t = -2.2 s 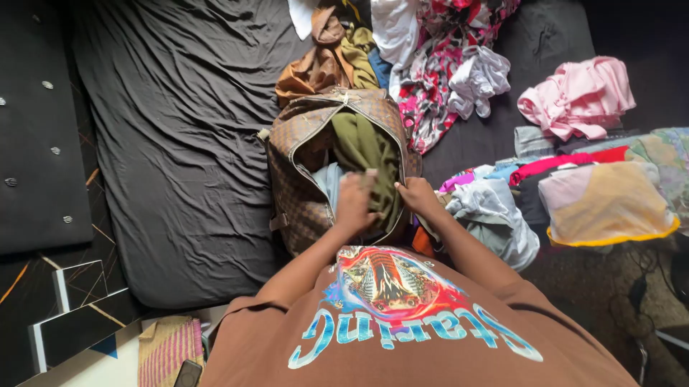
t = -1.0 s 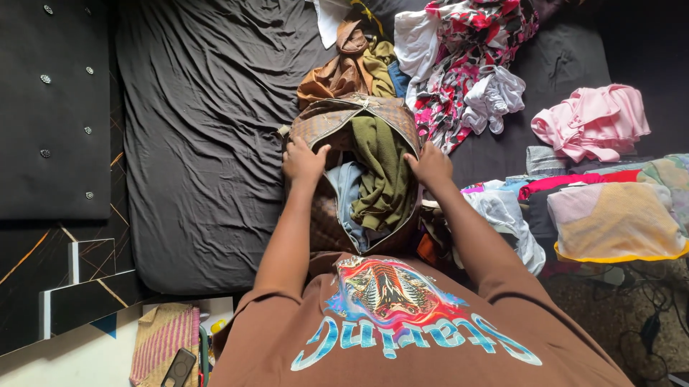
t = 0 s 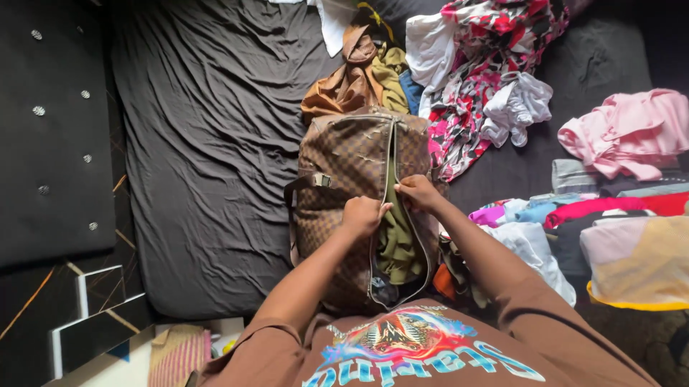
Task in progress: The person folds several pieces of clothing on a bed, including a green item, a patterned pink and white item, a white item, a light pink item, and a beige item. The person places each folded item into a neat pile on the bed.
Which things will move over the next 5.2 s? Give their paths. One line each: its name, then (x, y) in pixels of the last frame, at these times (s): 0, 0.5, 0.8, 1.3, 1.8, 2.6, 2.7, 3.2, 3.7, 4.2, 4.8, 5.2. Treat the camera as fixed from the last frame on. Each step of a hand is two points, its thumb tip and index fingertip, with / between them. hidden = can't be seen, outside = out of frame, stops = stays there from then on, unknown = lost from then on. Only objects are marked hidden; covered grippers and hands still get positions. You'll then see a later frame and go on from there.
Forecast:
brown checkered duffel bag: (364, 210) (370, 204) (369, 201) (366, 201) (370, 202) (366, 220) (367, 220) (368, 223) (364, 220) (362, 220) (363, 226) (365, 228)
left hand: (392, 204)/(376, 212) (375, 197)/(373, 202) (373, 190)/(371, 196) (387, 197)/(369, 185) (368, 215)/(350, 193) (357, 247)/(336, 246) (353, 247)/(340, 246) (361, 246)/(355, 251) (377, 243)/(364, 245) (386, 259)/(370, 249) (392, 258)/(370, 249) (395, 257)/(371, 249)
right hand: (394, 185)/(403, 197) (377, 177)/(386, 190) (372, 172)/(384, 177) (372, 171)/(382, 181) (417, 238)/(432, 221) (425, 232)/(436, 244) (424, 232)/(436, 242) (386, 234)/(401, 243) (371, 234)/(382, 246) (373, 234)/(381, 243) (372, 297)/(381, 287) (374, 308)/(380, 283)

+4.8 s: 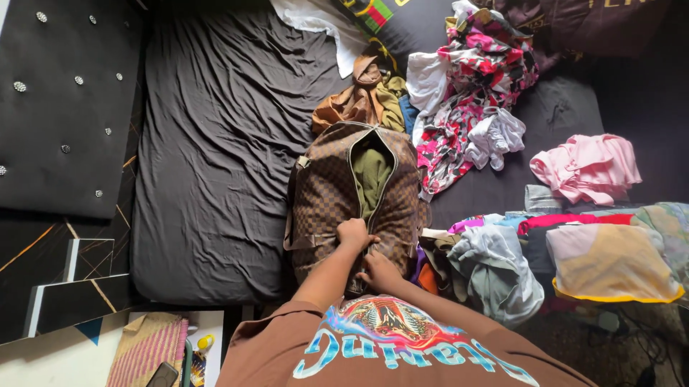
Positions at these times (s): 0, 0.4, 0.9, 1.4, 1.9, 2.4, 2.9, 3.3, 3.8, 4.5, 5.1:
left hand: (379, 242)/(358, 233) (381, 241)/(359, 233) (384, 237)/(360, 234) (373, 234)/(357, 234) (366, 286)/(351, 282) (363, 281)/(373, 290) (368, 283)/(361, 295) (360, 290)/(359, 308) (365, 266)/(353, 268) (361, 269)/(359, 273) (357, 270)/(358, 271)
right hand: (357, 275)/(367, 266) (359, 284)/(366, 260) (366, 296)/(364, 283) (365, 293)/(363, 285) (364, 289)/(366, 282) (367, 295)/(366, 281) (372, 275)/(368, 267) (368, 241)/(365, 238) (363, 252)/(368, 250) (360, 258)/(364, 267) (361, 235)/(363, 242)

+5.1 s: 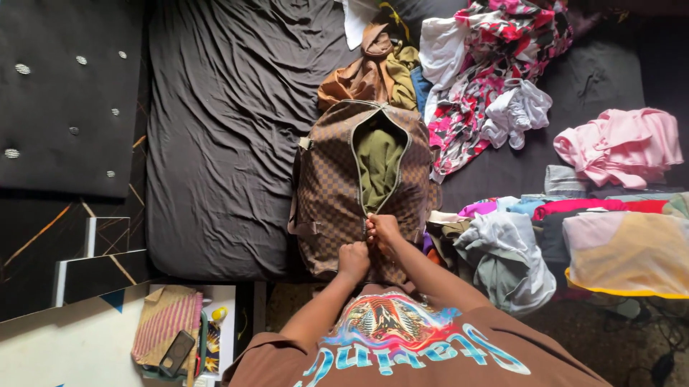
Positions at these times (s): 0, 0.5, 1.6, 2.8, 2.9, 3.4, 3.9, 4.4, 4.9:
brown checkered duffel bag: (364, 189) (365, 185) (369, 172) (365, 174) (367, 171) (369, 172) (369, 171) (369, 167) (368, 175)
left hand: (364, 251)/(365, 252) (362, 203)/(353, 204) (377, 147)/(372, 156) (392, 137)/(374, 146) (392, 137)/(372, 146) (393, 133)/(372, 145) (393, 131)/(373, 140) (390, 133)/(369, 145) (374, 222)/(362, 220)
right hand: (369, 215)/(370, 223) (368, 210)/(374, 227) (375, 151)/(382, 158) (374, 199)/(390, 195) (370, 208)/(388, 206) (372, 207)/(379, 214) (371, 198)/(372, 204) (375, 195)/(376, 203) (376, 199)/(379, 207)

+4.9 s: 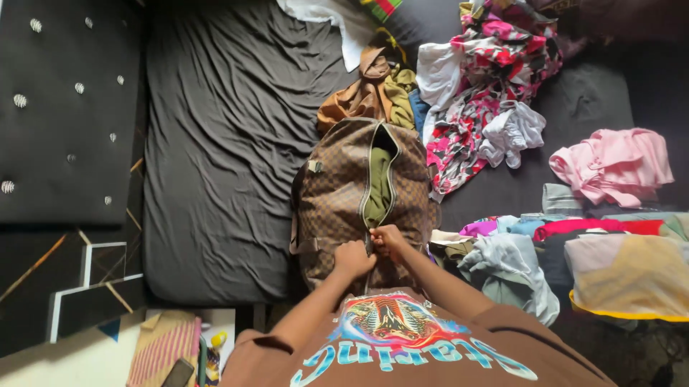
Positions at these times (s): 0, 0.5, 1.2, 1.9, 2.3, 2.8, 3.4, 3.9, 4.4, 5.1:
left hand: (374, 255)/(361, 253) (375, 260)/(373, 263) (381, 249)/(366, 251) (365, 197)/(357, 198) (355, 200)/(348, 207) (365, 191)/(361, 195) (364, 192)/(362, 197) (377, 197)/(361, 193) (376, 196)/(359, 195) (377, 195)/(361, 202)
right hand: (374, 230)/(378, 238) (378, 232)/(378, 239) (381, 221)/(380, 233) (389, 185)/(401, 197) (384, 194)/(393, 205) (364, 185)/(369, 188) (363, 186)/(371, 198) (363, 222)/(374, 230) (375, 221)/(366, 229) (366, 203)/(366, 207)

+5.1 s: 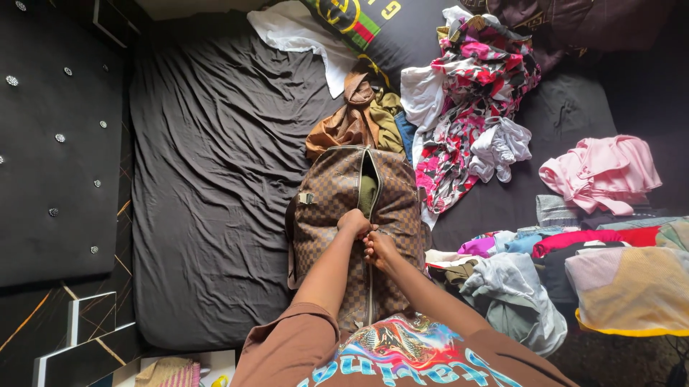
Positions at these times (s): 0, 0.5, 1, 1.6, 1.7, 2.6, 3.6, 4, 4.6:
left hand: (378, 226)/(363, 234) (381, 220)/(364, 227) (380, 202)/(364, 193) (368, 243)/(359, 234) (373, 239)/(358, 233) (372, 240)/(361, 240) (375, 221)/(356, 195) (375, 224)/(357, 197) (375, 225)/(360, 199)
right hand: (367, 235)/(367, 239) (366, 225)/(365, 229) (366, 209)/(366, 217) (369, 212)/(368, 218) (366, 207)/(368, 219) (363, 175)/(360, 182) (356, 143)/(355, 150) (371, 191)/(372, 176) (422, 223)/(425, 227)

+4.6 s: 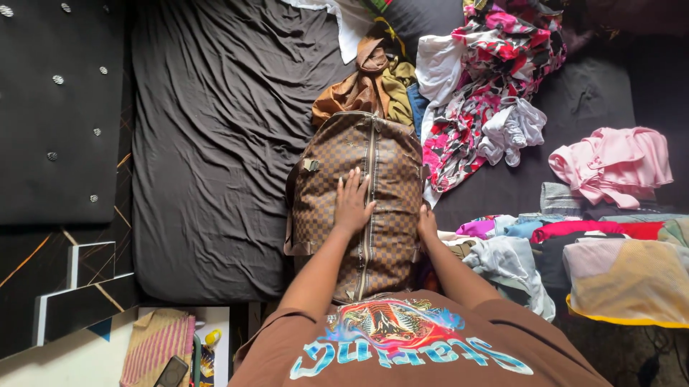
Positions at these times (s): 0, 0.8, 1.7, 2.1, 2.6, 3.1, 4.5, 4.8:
brown checkered duffel bag: (357, 206) (360, 206) (363, 213) (359, 230) (355, 226) (351, 237) (359, 229) (357, 225)
left hand: (377, 200)/(364, 173) (297, 247)/(289, 238) (295, 234)/(301, 216) (257, 237)/(275, 211) (373, 255)/(370, 232) (366, 268)/(360, 245) (367, 252)/(368, 246) (359, 247)/(357, 245)
right hand: (423, 203)/(424, 207) (421, 234)/(422, 234) (425, 221)/(425, 222) (441, 211)/(432, 212) (385, 270)/(381, 260) (393, 245)/(372, 237) (367, 243)/(367, 238) (365, 235)/(368, 233)

